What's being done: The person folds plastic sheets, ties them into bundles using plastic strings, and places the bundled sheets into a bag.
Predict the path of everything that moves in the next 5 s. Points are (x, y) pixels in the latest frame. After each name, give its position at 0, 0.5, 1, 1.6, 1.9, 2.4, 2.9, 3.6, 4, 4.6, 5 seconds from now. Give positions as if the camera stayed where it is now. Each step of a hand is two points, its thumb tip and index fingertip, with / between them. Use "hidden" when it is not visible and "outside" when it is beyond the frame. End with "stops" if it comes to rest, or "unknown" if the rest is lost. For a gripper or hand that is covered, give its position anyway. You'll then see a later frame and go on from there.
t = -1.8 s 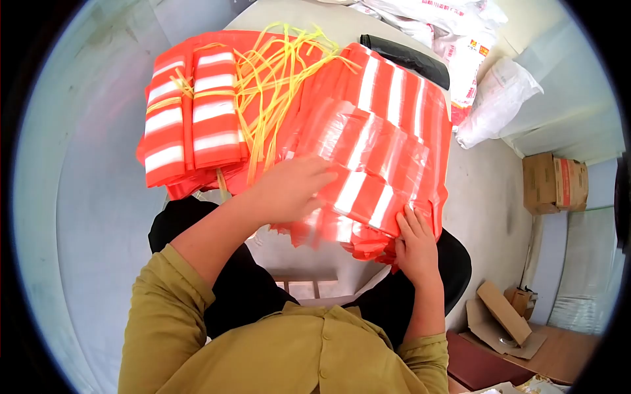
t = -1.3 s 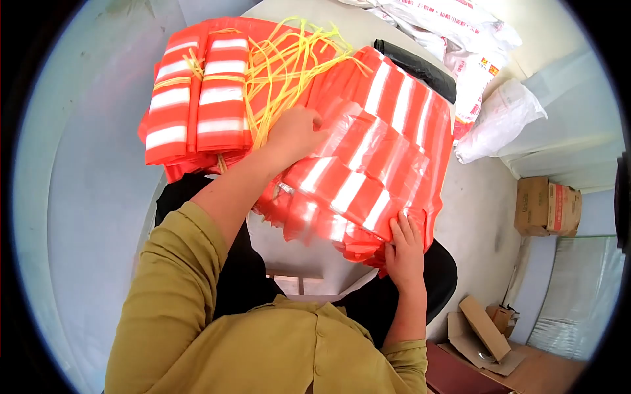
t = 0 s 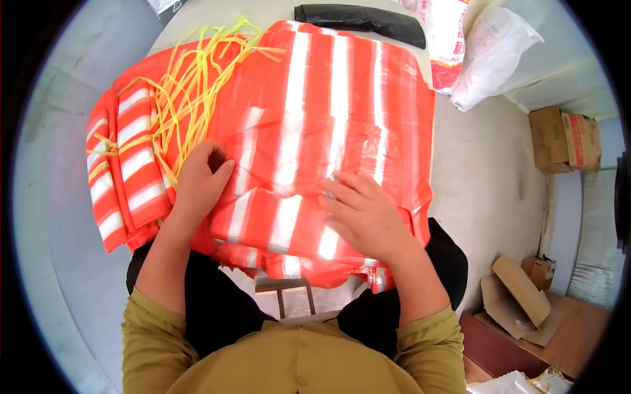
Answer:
folded red and white striped plastic sheets: (304, 197) (306, 199) (303, 203) (301, 203) (302, 200) (307, 204) (319, 198) (322, 194) (323, 183) (324, 179) (351, 173)
left hand: (227, 162)/(221, 154) (262, 249)/(281, 215) (241, 216)/(248, 189) (254, 251)/(267, 223) (242, 247)/(263, 214) (226, 237)/(235, 223) (251, 188)/(244, 167) (251, 224)/(275, 185) (248, 183)/(249, 138) (275, 188)/(300, 160) (266, 207)/(280, 180)
right hand: (331, 217)/(326, 201) (340, 262)/(325, 237) (353, 259)/(337, 232) (355, 252)/(338, 230) (356, 252)/(338, 227) (383, 241)/(376, 226) (395, 215)/(399, 199) (379, 236)/(366, 200) (395, 193)/(407, 160) (364, 205)/(352, 169) (445, 172)/(461, 152)

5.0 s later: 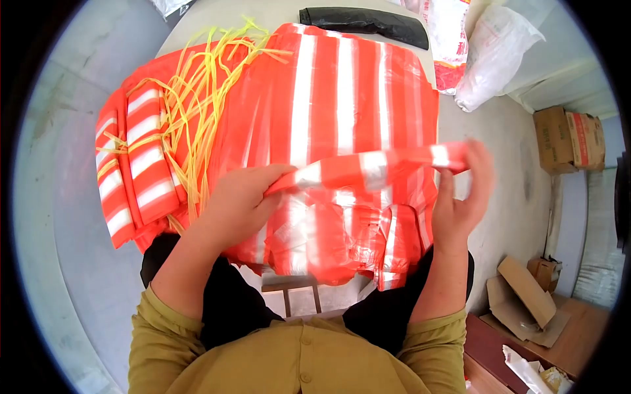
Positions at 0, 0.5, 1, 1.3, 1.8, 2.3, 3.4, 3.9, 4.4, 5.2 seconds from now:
folded red and white striped plastic sheets: (357, 169) (338, 178) (336, 170) (345, 174) (349, 173) (347, 184) (362, 187) (337, 197) (325, 191) (326, 196)
yellow plastic string: hidden hidden hidden hidden hidden hidden (294, 147) (292, 145) (364, 194) (371, 199)
left hand: (275, 203)/(288, 177) (299, 218)/(318, 166) (304, 219)/(330, 182) (302, 225)/(330, 190) (325, 250)/(338, 199) (324, 255)/(340, 228) (308, 191)/(318, 175) (329, 212)/(326, 181) (317, 202)/(315, 169) (317, 203)/(312, 169)
right hand: (449, 168)/(463, 148) (351, 214)/(350, 204) (341, 195)/(350, 183) (367, 172)/(373, 148) (369, 185)/(385, 144) (350, 193)/(375, 139) (364, 185)/(390, 145) (343, 202)/(372, 153) (381, 203)/(378, 183) (382, 210)/(363, 209)

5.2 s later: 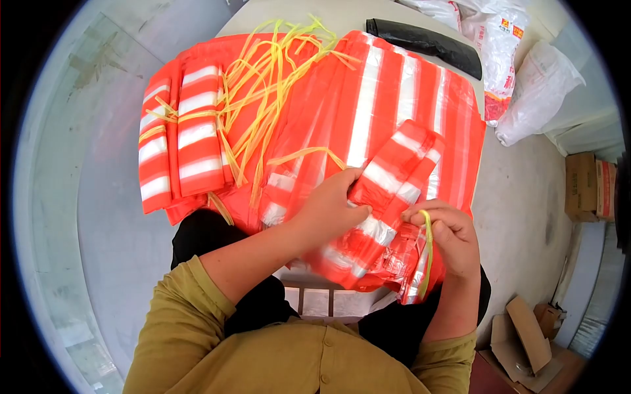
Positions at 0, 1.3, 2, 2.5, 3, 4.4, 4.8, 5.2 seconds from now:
folded red and white striped plastic sheets: (376, 204) (378, 202) (380, 206) (374, 214) stops
yellow plastic string: (422, 214) (368, 178) (373, 207) (376, 215) (374, 209) stops
left hand: (367, 209)/(366, 176) (336, 190)/(333, 186) (363, 210)/(368, 195) (370, 216)/(363, 211) (366, 204)/(362, 201) (370, 218)/(383, 206) (369, 214)/(373, 204) (372, 204)/(365, 207)
right hand: (431, 225)/(412, 222) (368, 219)/(365, 181) (372, 215)/(372, 202) (384, 216)/(380, 208) (379, 211)/(383, 203) (375, 215)/(377, 212) (379, 211)/(376, 210) (375, 216)/(378, 208)

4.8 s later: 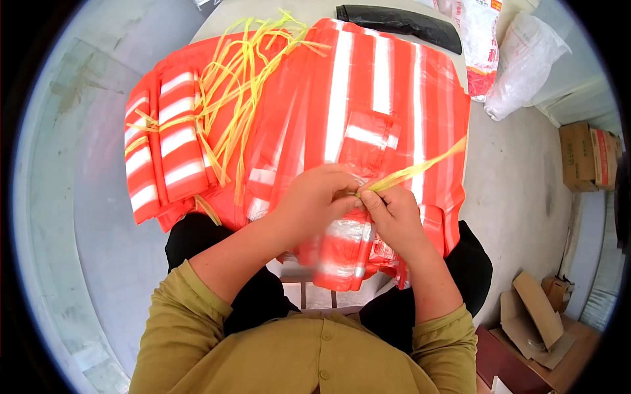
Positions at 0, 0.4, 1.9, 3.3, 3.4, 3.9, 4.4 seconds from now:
folded red and white striped plastic sheets: (355, 202) (356, 202) (356, 202) (366, 199) (382, 183) (372, 184) (374, 185)
yellow plastic string: (361, 191) (360, 191) (362, 195) (366, 210) (372, 200) (375, 187) (378, 176)
left hand: (353, 199)/(356, 188) (355, 189)/(347, 192) (339, 182)/(332, 184) (361, 197)/(361, 193) (364, 207)/(361, 192) (362, 221)/(350, 203) (360, 216)/(361, 194)
right hand: (362, 195)/(360, 195) (359, 201)/(361, 192) (388, 212)/(385, 189) (382, 197)/(395, 155) (394, 193)/(408, 152) (351, 211)/(362, 163) (410, 180)/(422, 147)

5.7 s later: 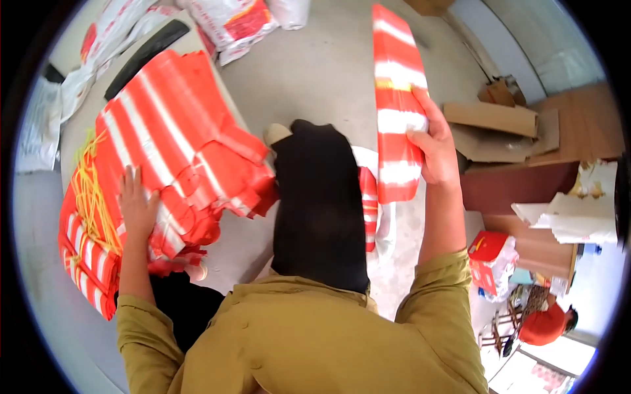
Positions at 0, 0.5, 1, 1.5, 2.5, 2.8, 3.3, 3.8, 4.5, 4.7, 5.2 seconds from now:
folded red and white striped plastic sheets: (400, 103) (375, 208) (373, 199) (374, 194) (374, 194) (373, 196) (374, 201) (372, 204) (366, 192) (366, 192) hidden
yellow plastic string: (396, 86) (369, 204) (366, 207) (366, 207) (367, 208) (366, 208) (366, 211) (366, 212) hidden hidden hidden
left hand: (154, 192)/(137, 167) (150, 190)/(136, 167) (149, 191)/(135, 167) (149, 192)/(135, 168) (151, 189)/(136, 167) (150, 190)/(136, 167) (148, 190)/(135, 167) (150, 190)/(136, 167) (163, 202)/(134, 170) (158, 204)/(129, 181) (154, 217)/(131, 195)
right hand: (407, 130)/(412, 91) (372, 227)/(371, 206) (355, 227)/(358, 207) (360, 199)/(368, 179) (351, 229)/(362, 211) (351, 229)/(361, 212) (357, 240)/(357, 224) (356, 242)/(355, 241) (354, 230)/(356, 230) (362, 211)/(363, 210) (241, 180)/(236, 172)

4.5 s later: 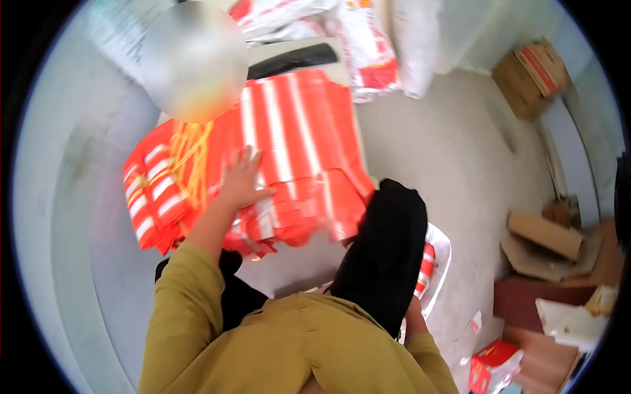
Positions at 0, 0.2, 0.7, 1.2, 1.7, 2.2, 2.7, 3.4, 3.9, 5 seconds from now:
batch of red and white striped plastic sheets: (296, 138) (296, 138) (296, 138) (291, 139) (295, 126) (298, 127) (293, 131) (286, 148) (287, 141) (291, 140)
left hand: (270, 192)/(258, 151) (265, 191)/(249, 157) (256, 198)/(244, 168) (244, 243)/(245, 236) (231, 169)/(229, 161) (229, 156)/(227, 154) (241, 195)/(223, 174) (235, 227)/(229, 210) (233, 190)/(249, 191) (276, 193)/(284, 182)
right hand: (401, 293)/(401, 294) (414, 280)/(415, 280) (366, 212)/(364, 204) (298, 194)/(295, 184) (300, 151)/(294, 156) (308, 147)/(301, 149) (303, 158)/(297, 160) (242, 247)/(232, 234) (254, 209)/(247, 195) (306, 190)/(300, 181)

